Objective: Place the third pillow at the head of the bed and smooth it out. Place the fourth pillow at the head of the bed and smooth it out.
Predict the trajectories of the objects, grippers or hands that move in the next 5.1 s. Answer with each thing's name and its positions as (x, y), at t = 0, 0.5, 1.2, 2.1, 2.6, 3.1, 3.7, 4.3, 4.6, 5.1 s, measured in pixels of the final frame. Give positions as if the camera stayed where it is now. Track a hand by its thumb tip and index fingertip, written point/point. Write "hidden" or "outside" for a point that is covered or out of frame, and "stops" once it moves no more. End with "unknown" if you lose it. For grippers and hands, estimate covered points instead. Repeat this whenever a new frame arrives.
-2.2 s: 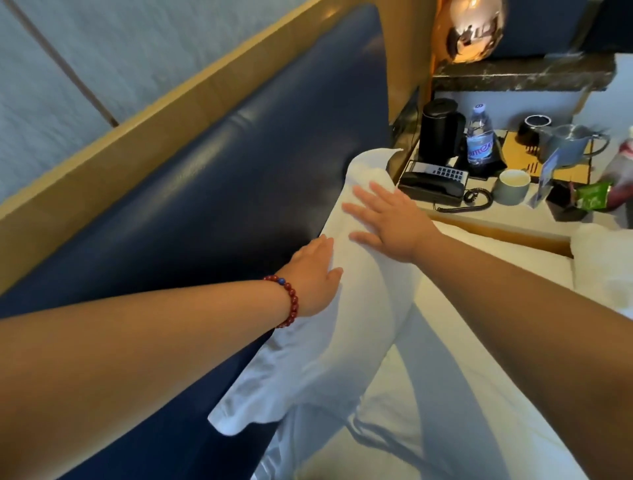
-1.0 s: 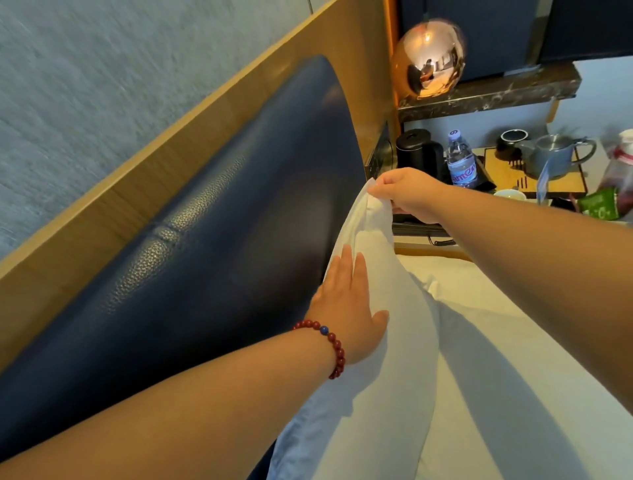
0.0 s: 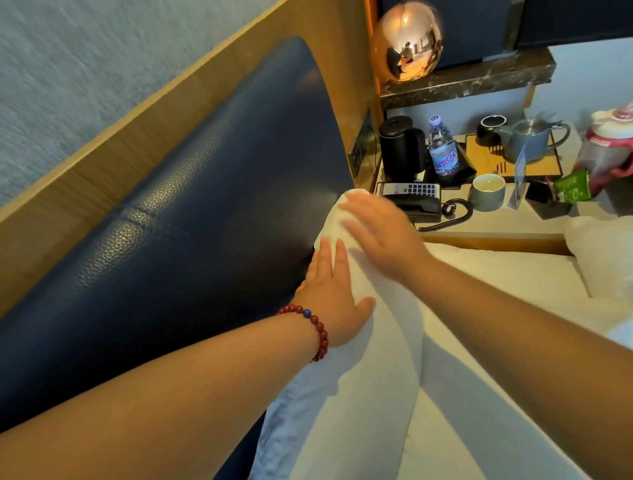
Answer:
white pillow: (371, 351) (372, 344) (359, 385) stops
left hand: (373, 295)/(340, 237) (377, 303)/(361, 246) outside outside outside outside unknown
right hand: (349, 218)/(340, 203) (397, 285)/(399, 273) outside/(460, 477) outside outside unknown

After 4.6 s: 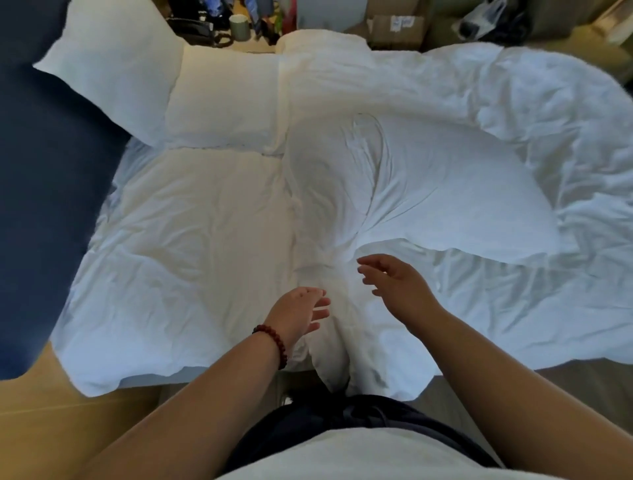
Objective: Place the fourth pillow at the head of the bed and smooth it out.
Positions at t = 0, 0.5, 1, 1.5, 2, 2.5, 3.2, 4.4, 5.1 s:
white pillow: (415, 188) (415, 188) (415, 188) (401, 197) (393, 207) (287, 226) (232, 183) (220, 182) (229, 191)
left hand: (318, 291)/(327, 295) (358, 256)/(366, 261) (450, 196)/(431, 214) (436, 170)/(415, 203) (394, 173)/(369, 207) (238, 183)/(213, 247) (170, 96)/(190, 92) (192, 173)/(214, 213) (192, 175)/(208, 206)
right hand: (364, 266)/(357, 262) (420, 228)/(413, 232) (456, 156)/(448, 150) (411, 125)/(397, 113) (397, 118)/(383, 116) (258, 111)/(257, 130) (214, 115)/(208, 90) (187, 109)/(193, 87) (202, 120)/(209, 112)

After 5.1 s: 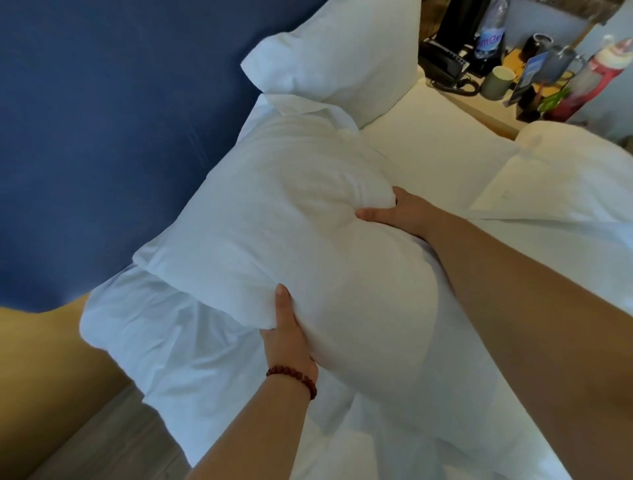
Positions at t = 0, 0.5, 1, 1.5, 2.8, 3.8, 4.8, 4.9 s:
white pillow: (336, 267) (260, 286) (193, 227) (172, 184) (124, 217) (173, 206) (158, 218) (153, 217)
left hand: (282, 284)/(286, 300) (96, 340)/(127, 302) (16, 227)/outside (102, 228)/(65, 234) (106, 58)/outside (199, 89)/(161, 84) (170, 149)/(145, 103) (143, 150)/(123, 71)
right hand: (356, 208)/(379, 189) (325, 187)/(360, 141) (273, 133)/(310, 114) (263, 141)/(282, 131) (260, 238)/(264, 245) (316, 194)/(261, 189) (266, 224)/(195, 222) (270, 232)/(201, 237)

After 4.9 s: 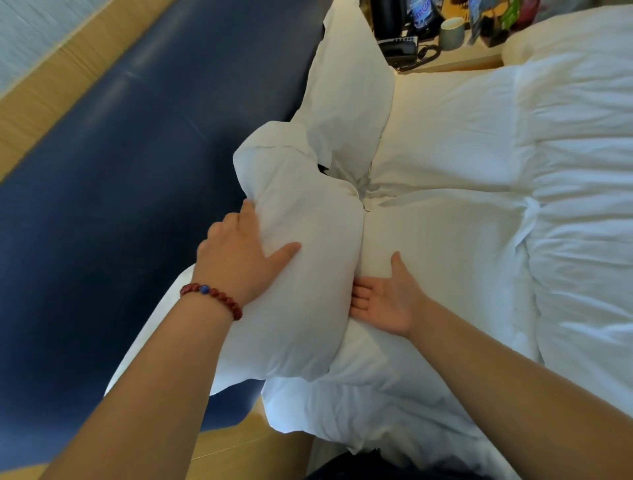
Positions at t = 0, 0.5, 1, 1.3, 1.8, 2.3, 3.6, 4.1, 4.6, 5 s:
white pillow: (312, 287) (313, 281) (319, 276) (320, 274) (322, 279) (326, 279) (312, 271) (318, 276) (316, 267) (317, 266)
left hand: (296, 239)/(249, 199) (303, 237)/(259, 197) (310, 230)/(273, 192) (309, 227)/(275, 189) (308, 233)/(271, 192) (319, 237)/(286, 195) (480, 316)/(460, 278) (482, 262)/(467, 231) (467, 254)/(452, 226) (472, 243)/(457, 220)
right hand: (391, 250)/(338, 286) (378, 277)/(326, 309) (382, 303)/(330, 335) (362, 306)/(314, 339) (416, 324)/(391, 333) (472, 333)/(474, 323) (533, 313)/(515, 326) (540, 272)/(525, 292) (533, 257)/(529, 268) (541, 245)/(539, 249)

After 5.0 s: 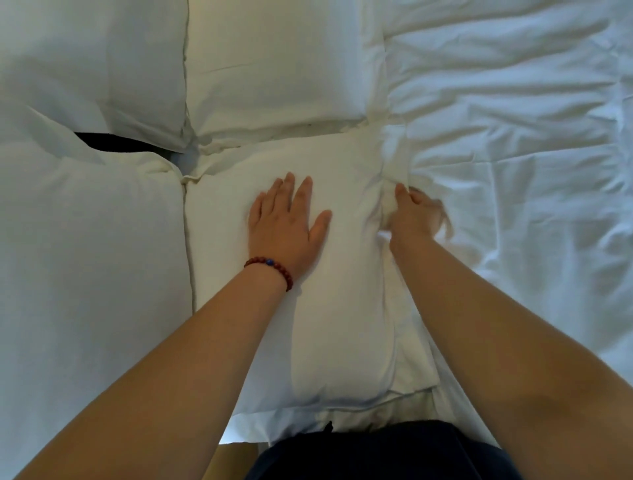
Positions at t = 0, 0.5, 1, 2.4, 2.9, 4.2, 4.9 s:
white pillow: (153, 277) (158, 274) (168, 291) (168, 291) (168, 291) (39, 348) (41, 395)
left hand: (322, 211)/(303, 179) (290, 188)/(272, 161) (192, 126)/(193, 124) (151, 127)/(148, 134) outside outside outside
right hand: (401, 185)/(399, 190) (375, 136)/(380, 150) (339, 122)/(357, 95) (227, 125)/(234, 127) (132, 142)/(145, 142) outside/(32, 395) (183, 469)/(210, 430)

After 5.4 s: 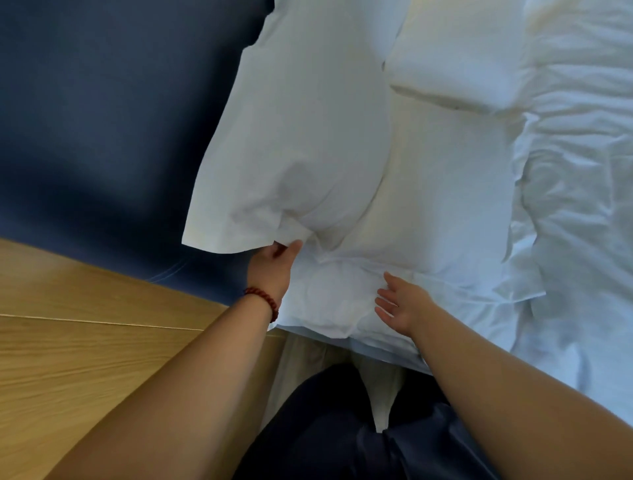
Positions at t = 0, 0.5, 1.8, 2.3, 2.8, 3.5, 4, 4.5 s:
white pillow: (321, 158) (320, 161) (326, 170) (326, 166) (326, 166) (321, 127) (323, 131) (327, 127)
left hand: (300, 240)/(296, 257) (300, 243)/(301, 251) (313, 267)/(314, 271) (322, 276)/(328, 276) (279, 230)/(272, 217) (182, 224)/(188, 228) (180, 243)/(188, 242) (223, 161)/(229, 139)
right hand: (379, 276)/(378, 285) (364, 265)/(363, 270) (425, 286)/(426, 289) (389, 279)/(385, 285) (332, 190)/(328, 192) (253, 151)/(236, 137) (286, 51)/(268, 45) (286, 118)/(257, 99)

